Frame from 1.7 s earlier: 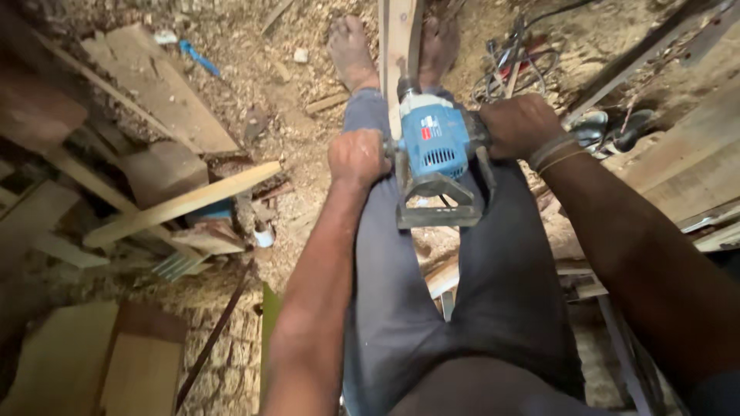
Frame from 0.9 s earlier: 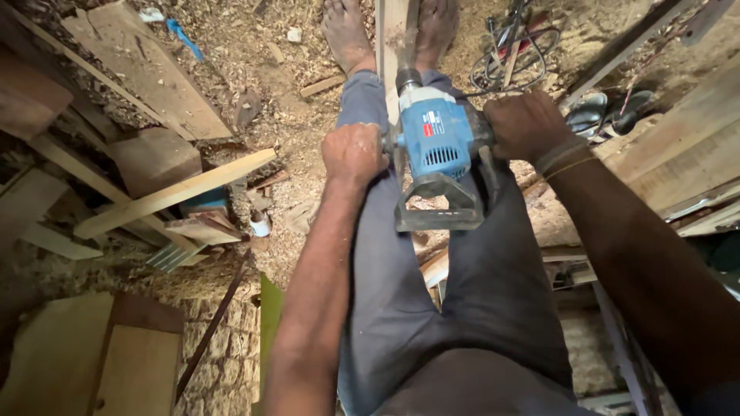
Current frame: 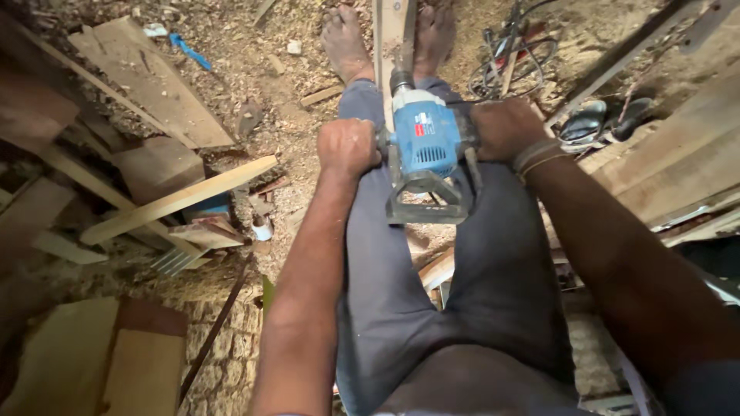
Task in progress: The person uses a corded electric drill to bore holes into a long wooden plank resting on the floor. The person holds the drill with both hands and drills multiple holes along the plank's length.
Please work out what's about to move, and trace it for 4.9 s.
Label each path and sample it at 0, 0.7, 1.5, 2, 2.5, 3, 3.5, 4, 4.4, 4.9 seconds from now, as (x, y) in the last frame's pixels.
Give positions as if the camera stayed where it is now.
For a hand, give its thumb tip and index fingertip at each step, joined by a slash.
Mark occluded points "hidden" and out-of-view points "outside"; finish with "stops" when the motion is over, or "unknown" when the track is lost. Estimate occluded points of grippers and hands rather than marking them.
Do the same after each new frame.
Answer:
right hand: (470, 146)/(484, 125) (472, 147)/(485, 123) (473, 148)/(485, 125) (478, 150)/(482, 121) (479, 148)/(485, 120) (475, 148)/(481, 119) (476, 146)/(487, 124) (486, 130)/(493, 113) (491, 132)/(496, 112) (482, 133)/(497, 110)

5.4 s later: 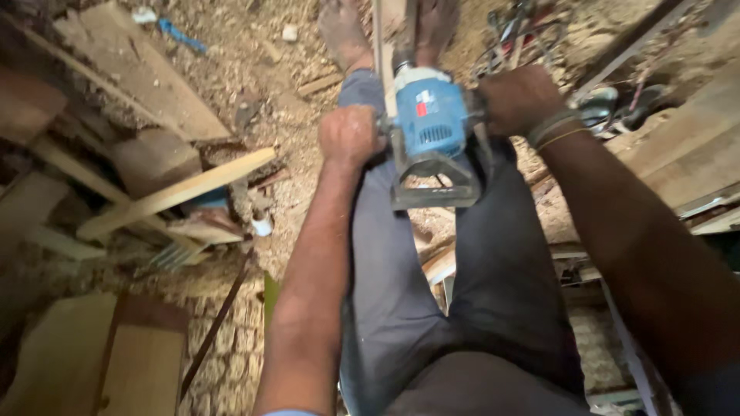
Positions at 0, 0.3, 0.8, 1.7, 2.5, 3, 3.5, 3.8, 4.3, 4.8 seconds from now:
right hand: (486, 112)/(491, 95) (475, 118)/(490, 102) (476, 119)/(483, 101) (472, 125)/(485, 98) (471, 127)/(489, 97) (472, 128)/(489, 99) (474, 128)/(488, 98) (479, 122)/(489, 96) (482, 118)/(494, 100) (490, 118)/(495, 95)

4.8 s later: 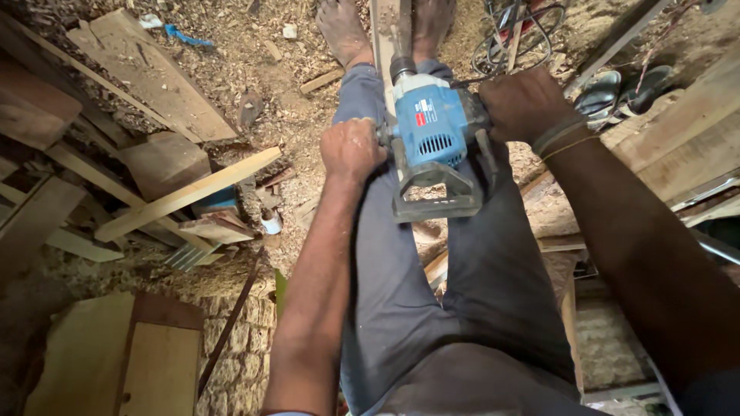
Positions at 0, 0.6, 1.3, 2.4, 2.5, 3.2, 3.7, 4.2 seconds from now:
right hand: (493, 127)/(497, 104) (489, 126)/(493, 105) (476, 130)/(490, 111) (486, 136)/(491, 105) (487, 136)/(492, 105) (478, 139)/(494, 105) (475, 142)/(496, 105) (486, 125)/(497, 107)

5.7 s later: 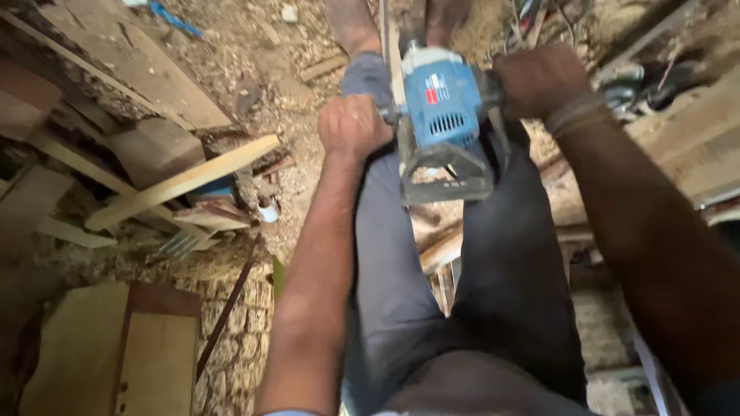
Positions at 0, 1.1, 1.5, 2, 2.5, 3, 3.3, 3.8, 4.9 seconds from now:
right hand: (495, 98)/(506, 83) (491, 101)/(498, 84) (489, 109)/(500, 81) (491, 107)/(499, 81) (492, 110)/(501, 80) (491, 112)/(500, 82) (493, 110)/(500, 84) (500, 93)/(507, 74) (496, 108)/(511, 86)

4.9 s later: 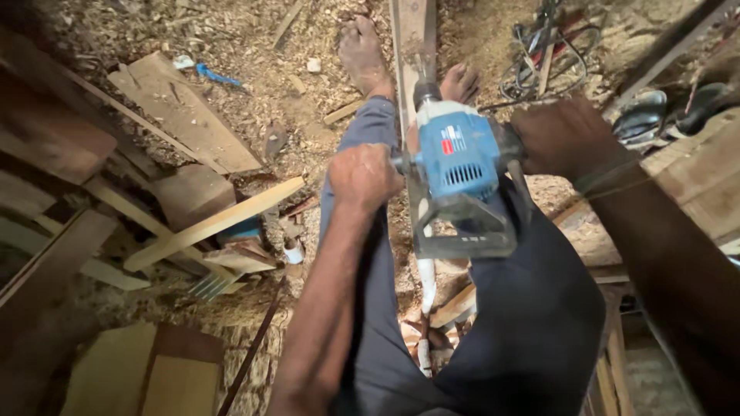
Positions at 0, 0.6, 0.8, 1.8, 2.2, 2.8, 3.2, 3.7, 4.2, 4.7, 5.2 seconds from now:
right hand: (510, 157)/(524, 136) (501, 157)/(523, 132) (496, 159)/(520, 136) (513, 152)/(521, 127) (512, 149)/(523, 131) (513, 153)/(524, 129) (517, 150)/(524, 130) (513, 150)/(529, 123) (514, 156)/(527, 129) (515, 149)/(529, 120) (515, 139)/(524, 119)

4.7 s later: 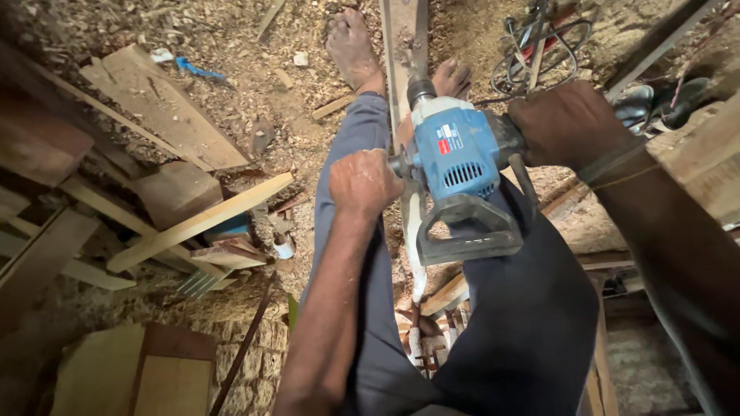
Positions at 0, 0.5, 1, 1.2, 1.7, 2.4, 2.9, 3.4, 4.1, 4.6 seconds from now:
left hand: (387, 172)/(381, 168) (393, 156)/(383, 154) (392, 163)/(384, 163) (394, 163)/(387, 163) (398, 168)/(388, 163) (390, 167)/(386, 163) (391, 163)/(386, 160) (390, 167)/(383, 162) (389, 164)/(386, 160) (401, 161)/(385, 162)

